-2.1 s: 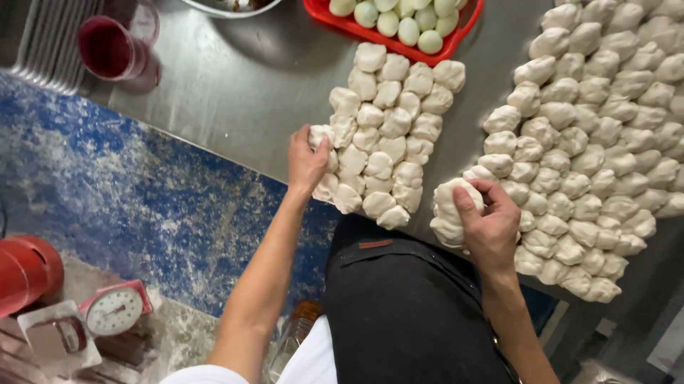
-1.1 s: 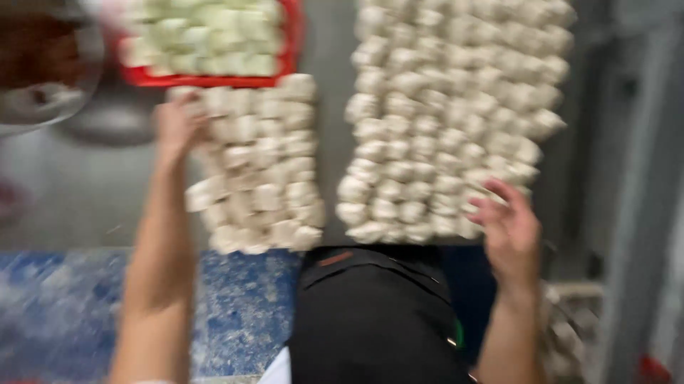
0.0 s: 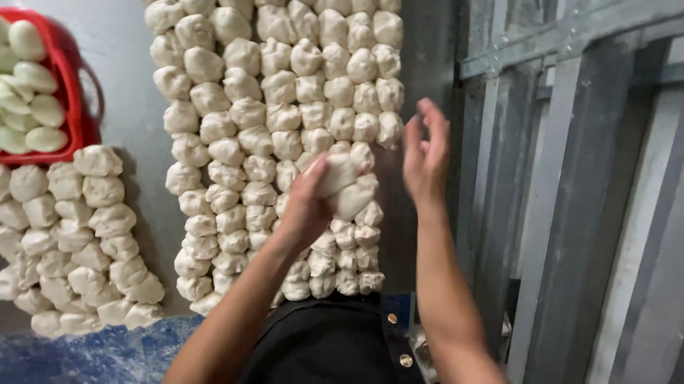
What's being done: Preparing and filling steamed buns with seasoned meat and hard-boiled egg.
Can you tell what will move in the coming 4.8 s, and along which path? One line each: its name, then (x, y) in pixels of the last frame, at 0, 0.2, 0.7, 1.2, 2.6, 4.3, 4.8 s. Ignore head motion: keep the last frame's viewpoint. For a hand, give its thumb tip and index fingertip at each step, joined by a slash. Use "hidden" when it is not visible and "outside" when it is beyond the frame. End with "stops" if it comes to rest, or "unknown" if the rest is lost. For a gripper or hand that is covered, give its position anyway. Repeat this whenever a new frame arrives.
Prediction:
white dough pieces: (347, 181) (293, 217) (63, 261) outside outside stops
white dough pieces: (390, 112) (406, 89) (384, 180) outside outside hidden hidden
white dough pieces: hidden hidden hidden hidden hidden (474, 103) (287, 227)
left hand: (323, 163)/(345, 155) (264, 195)/(291, 191) (36, 261)/(64, 242) outside outside outside outside
right hand: (404, 127)/(410, 110) (407, 80)/(420, 78) (469, 138)/(448, 134) (226, 218)/(236, 197) (167, 266)/(181, 224) (504, 94)/(486, 80) (293, 217)/(303, 202)

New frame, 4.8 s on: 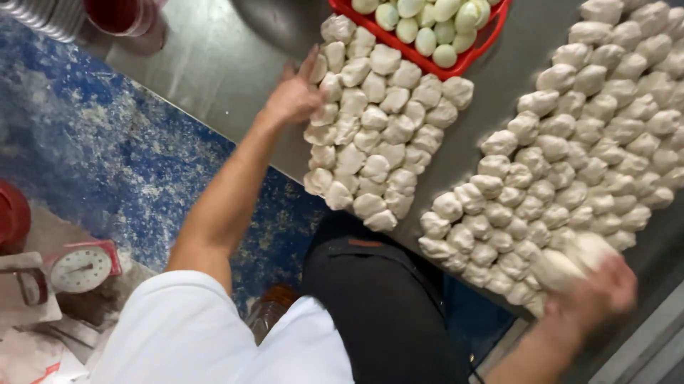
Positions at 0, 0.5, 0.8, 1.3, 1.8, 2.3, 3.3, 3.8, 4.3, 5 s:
white dough pieces: (318, 70) (303, 97) (303, 97) (303, 97) (303, 97) (303, 97) (303, 97) (303, 97) (303, 97) hidden
white dough pieces: (572, 260) (329, 198) (299, 145) (294, 138) hidden hidden hidden hidden hidden hidden
white dough pieces: hidden hidden hidden hidden hidden (670, 135) (297, 202) (258, 63) (253, 79) (253, 79)
white dough pieces: hidden hidden hidden hidden hidden hidden hidden (507, 226) (294, 192) (251, 124)
left hand: (325, 90)/(316, 48) (338, 189)/(340, 177) (306, 160)/(293, 128) (306, 156)/(291, 124) (393, 182)/(380, 146) (563, 229)/(552, 208) (297, 189)/(286, 174) (262, 58)/(246, 43) (300, 184)/(311, 177) (260, 137)/(249, 117)
right hand: (608, 261)/(611, 254) (404, 211)/(417, 177) (434, 210)/(440, 188) (481, 247)/(483, 228) (664, 202)/(662, 195) outside unknown

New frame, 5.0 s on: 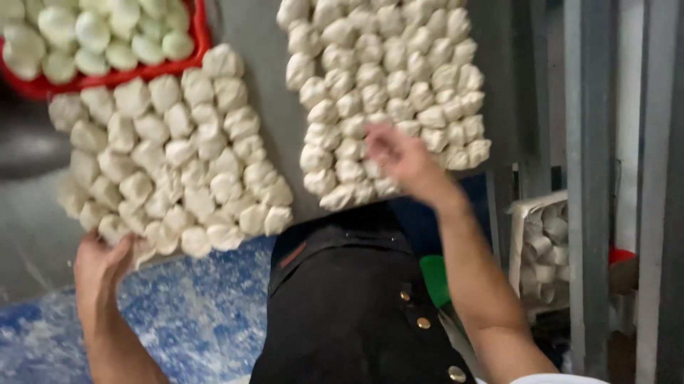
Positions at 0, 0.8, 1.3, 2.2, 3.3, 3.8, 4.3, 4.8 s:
white dough pieces: hidden (457, 39) (359, 171) (46, 133) hidden hidden hidden hidden
white dough pieces: hidden hidden (422, 67) (309, 166) (12, 187) hidden hidden hidden
white dough pieces: hidden hidden hidden hidden (436, 90) (447, 104) (429, 147) (279, 196)
white bun dough: hidden hidden hidden hidden hidden hidden (449, 153) (512, 130)
left hand: (132, 235)/(111, 229) (442, 75)/(423, 49) (353, 152)/(360, 152) (75, 131)/(19, 116) (30, 214)/(6, 191) (310, 156)/(295, 127) (413, 137)/(411, 130) (268, 189)/(265, 174)
right hand: (375, 154)/(368, 143) (471, 24)/(465, 28) (419, 53)/(421, 60) (302, 138)/(314, 135) (368, 165)/(391, 128) (440, 95)/(447, 94) (463, 125)/(470, 107) (528, 112)/(524, 128)

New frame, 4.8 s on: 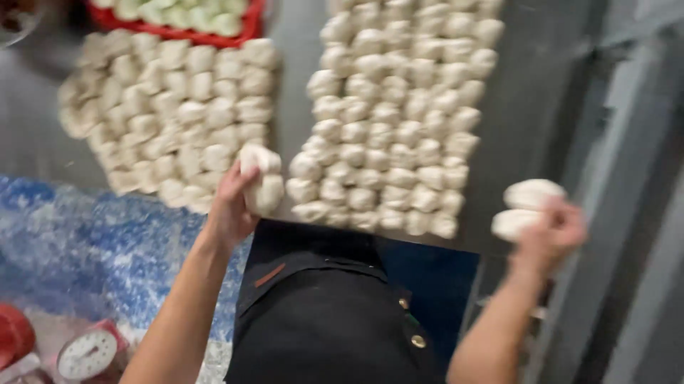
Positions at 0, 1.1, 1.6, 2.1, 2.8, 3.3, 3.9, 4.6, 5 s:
white dough pieces: (262, 178) (41, 122) stops
white bun dough: (527, 209) (125, 166) (181, 165) (9, 135) outside outside outside outside outside
metal spoon: hidden hidden hidden hidden outside outside outside (62, 5) (73, 27)
left hand: (255, 168)/(263, 154) (131, 159)/(158, 148) (160, 190)/(175, 173) (26, 256)/(56, 221) outside outside outside outside/(18, 88) (19, 60)/(43, 70)
right hand: (554, 198)/(544, 213) (142, 155)/(164, 153) (200, 161)/(221, 160) (51, 145)/(105, 118) outside outside outside (44, 2)/(65, 4) (66, 32)/(69, 22)

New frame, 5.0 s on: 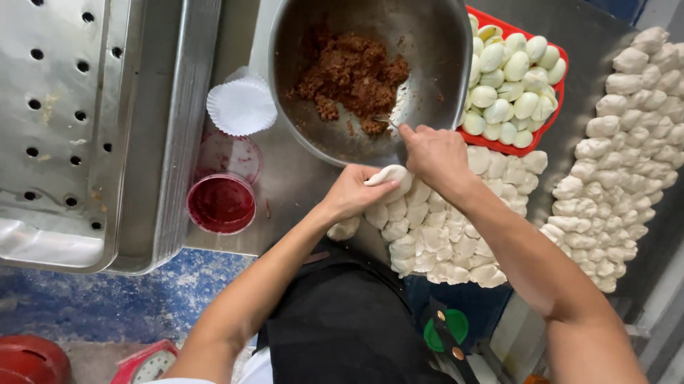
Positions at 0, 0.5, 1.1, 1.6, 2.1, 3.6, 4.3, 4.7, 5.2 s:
white bun dough: (390, 182) (381, 190) (365, 124) (344, 132) (305, 176) (315, 179) (344, 159) (348, 183) (347, 178)
metal spoon: (389, 124) (405, 133) (423, 149) (413, 152) (389, 132) (368, 157) (399, 153) (391, 135) (391, 135)
peeled hard-boiled egg: hidden hidden hidden hidden hidden hidden (517, 114) (517, 114) (501, 108)
left hand: (397, 184)/(400, 186) (383, 191)/(391, 179) (343, 101)/(366, 98) (333, 122)/(342, 110) (313, 175)/(305, 155) (297, 170)/(315, 154) (347, 153)/(343, 134) (346, 175)/(351, 163) (344, 173)/(348, 159)
right hand: (415, 145)/(402, 126) (435, 151)/(423, 146) (446, 185)/(449, 164) (437, 185)/(428, 170) (410, 150)/(403, 137) (405, 182)/(391, 173) (413, 198)/(417, 174) (455, 157)/(452, 145) (485, 110)/(507, 106)

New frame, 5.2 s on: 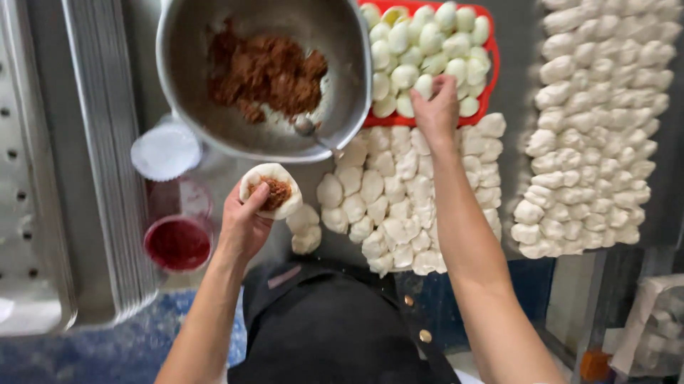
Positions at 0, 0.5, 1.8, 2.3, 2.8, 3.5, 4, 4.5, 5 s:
white bun dough: (270, 191) (235, 236) (253, 209) (234, 224) (162, 240) (222, 261) (243, 265) (260, 266) (248, 267)
peeled hard-boiled egg: (424, 86) (322, 187) (260, 203) (224, 230) (144, 255) (212, 277) (231, 275) hidden hidden
left hand: (263, 187)/(269, 172) (233, 230)/(237, 217) (237, 201)/(253, 189) (241, 224)/(245, 199) (146, 250)/(155, 210) (232, 270)/(226, 228) (254, 267)/(253, 234) (264, 276)/(251, 213) (250, 268)/(244, 229)
right hand: (411, 92)/(433, 83) (325, 191)/(325, 173) (275, 202)/(275, 189) (259, 234)/(248, 225) (233, 228)/(226, 218) (251, 270)/(255, 256) (261, 276)/(259, 270) (276, 275)/(275, 246) (258, 290)/(257, 274)

